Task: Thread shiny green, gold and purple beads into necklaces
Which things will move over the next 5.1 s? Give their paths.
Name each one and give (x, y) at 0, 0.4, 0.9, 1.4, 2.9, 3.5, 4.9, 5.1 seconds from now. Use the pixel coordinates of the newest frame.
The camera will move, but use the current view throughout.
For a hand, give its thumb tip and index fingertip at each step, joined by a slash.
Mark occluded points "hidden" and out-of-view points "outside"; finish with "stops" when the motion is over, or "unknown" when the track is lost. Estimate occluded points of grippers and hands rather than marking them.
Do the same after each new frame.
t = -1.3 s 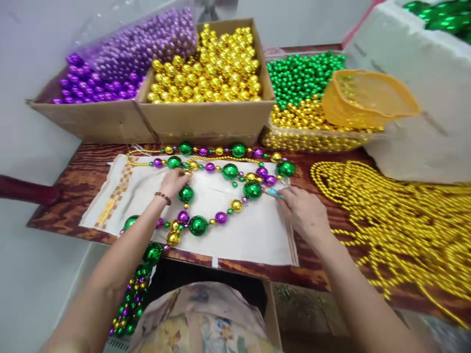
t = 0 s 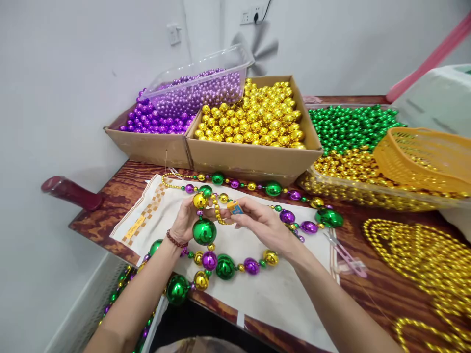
blue lighter: (235, 208) (227, 196) (232, 189) hidden hidden hidden (319, 211) (293, 206)
left hand: (197, 194)/(208, 201) (200, 194)/(211, 195) (201, 194)/(210, 195) (205, 194)/(208, 197) (200, 195)/(210, 194) (204, 195)/(212, 197) (206, 199)/(211, 196) (210, 201)/(215, 198)
right hand: (232, 213)/(227, 212) (226, 192)/(227, 205) (227, 193)/(225, 192) (226, 186)/(234, 203) (217, 193)/(222, 209) (220, 193)/(230, 204) (312, 210)/(310, 210) (295, 210)/(292, 207)

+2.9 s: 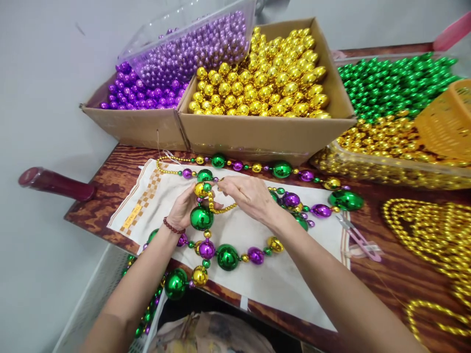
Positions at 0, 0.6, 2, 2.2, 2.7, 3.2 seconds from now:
green, gold and purple bead necklace: (207, 240) (208, 242) (218, 240) (218, 243) (217, 247) (211, 249)
blue lighter: hidden hidden (334, 192) (302, 187) (348, 217) (342, 224)
left hand: (197, 182)/(209, 180) (202, 182)/(211, 184) (204, 187)/(211, 183) (209, 189)/(214, 185) (205, 190)/(211, 186) (204, 191)/(213, 190)
right hand: (217, 180)/(223, 196) (220, 179)/(233, 191) (327, 192)/(325, 192) (307, 193)/(302, 188) (350, 219)/(353, 221) (341, 211)/(338, 216)

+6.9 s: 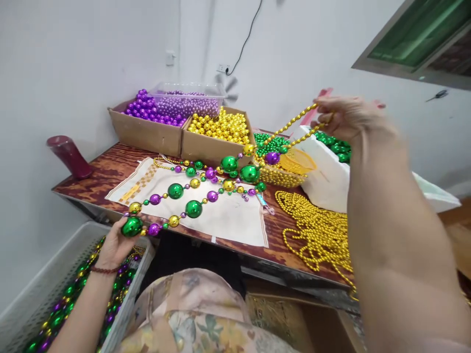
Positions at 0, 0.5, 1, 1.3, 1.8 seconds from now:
green, gold and purple bead necklace: (202, 194) (190, 195) (185, 207) (177, 211) (165, 222)
left hand: (130, 218)/(133, 213) (96, 216)/(105, 211) (82, 223)/(88, 222) (69, 232)/(70, 232) (27, 275)/(24, 279)

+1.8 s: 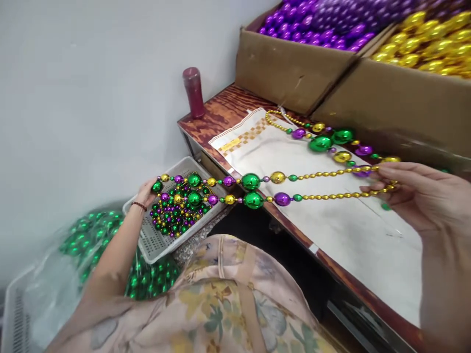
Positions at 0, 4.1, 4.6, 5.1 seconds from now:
piece of white thread: hidden (303, 75) (318, 87) (382, 142)
left hand: (159, 178)/(158, 180) (310, 62)/(304, 70) unknown

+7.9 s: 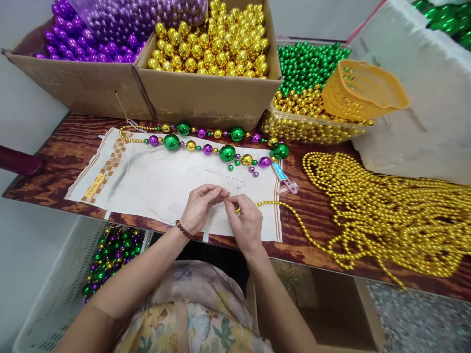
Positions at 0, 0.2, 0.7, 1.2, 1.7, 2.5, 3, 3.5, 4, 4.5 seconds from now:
long strand of small gold beads: (278, 204) (280, 204) (280, 204) (245, 211) (292, 207) (292, 222) (288, 220) (300, 231) (296, 233) (295, 234)
piece of white thread: (225, 198) (227, 203) (227, 210) (243, 208) (248, 195) (242, 193) (243, 193) (255, 197) (233, 187) (227, 198)
left hand: (224, 188)/(221, 191) (226, 189)/(224, 192) (228, 197)/(226, 200) (247, 209)/(242, 211) (252, 203)/(249, 200) (240, 196)/(240, 201) (245, 194)/(240, 202) (250, 197)/(241, 205) (238, 178)/(233, 184) (223, 201)/(223, 208)
right hand: (229, 199)/(226, 207) (229, 206)/(226, 214) (232, 213)/(229, 216) (254, 205)/(246, 211) (251, 207)/(245, 193) (248, 197)/(237, 197) (247, 194)/(245, 197) (270, 184)/(271, 192) (236, 194)/(231, 193) (227, 200)/(229, 201)

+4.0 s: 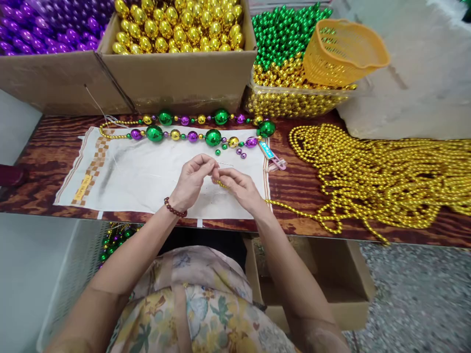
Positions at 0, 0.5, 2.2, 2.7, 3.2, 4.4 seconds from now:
long strand of small gold beads: (278, 204) (279, 206) (174, 217) (168, 221) (165, 220) (169, 221)
piece of white thread: (216, 170) (213, 182) (88, 195) (145, 187) (146, 188) (148, 192)
left hand: (218, 159)/(216, 166) (210, 185)/(211, 191) (98, 200)/(94, 204) (104, 211)/(100, 218) (102, 212)/(99, 218) (98, 213)/(98, 214)
right hand: (220, 176)/(217, 176) (213, 184)/(216, 185) (218, 234)/(221, 226) (206, 225)/(208, 222) (205, 224)/(203, 225) (203, 222)/(202, 224)

